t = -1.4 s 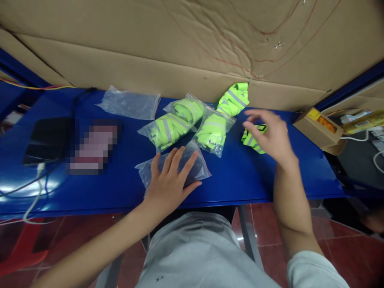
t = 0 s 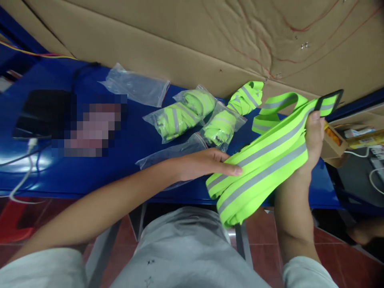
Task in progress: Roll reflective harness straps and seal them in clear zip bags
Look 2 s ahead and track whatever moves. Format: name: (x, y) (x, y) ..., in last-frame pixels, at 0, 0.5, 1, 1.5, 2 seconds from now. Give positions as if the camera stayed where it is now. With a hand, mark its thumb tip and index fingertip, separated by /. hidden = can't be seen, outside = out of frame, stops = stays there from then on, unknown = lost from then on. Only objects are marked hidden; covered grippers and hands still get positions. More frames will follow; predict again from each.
neon green reflective harness strap: (270, 156) (269, 154) (259, 146) (252, 147) (256, 147)
left hand: (245, 178)/(240, 180) (242, 163)/(248, 173) (234, 178)/(235, 145) (228, 174)/(234, 142) (212, 161)/(212, 153)

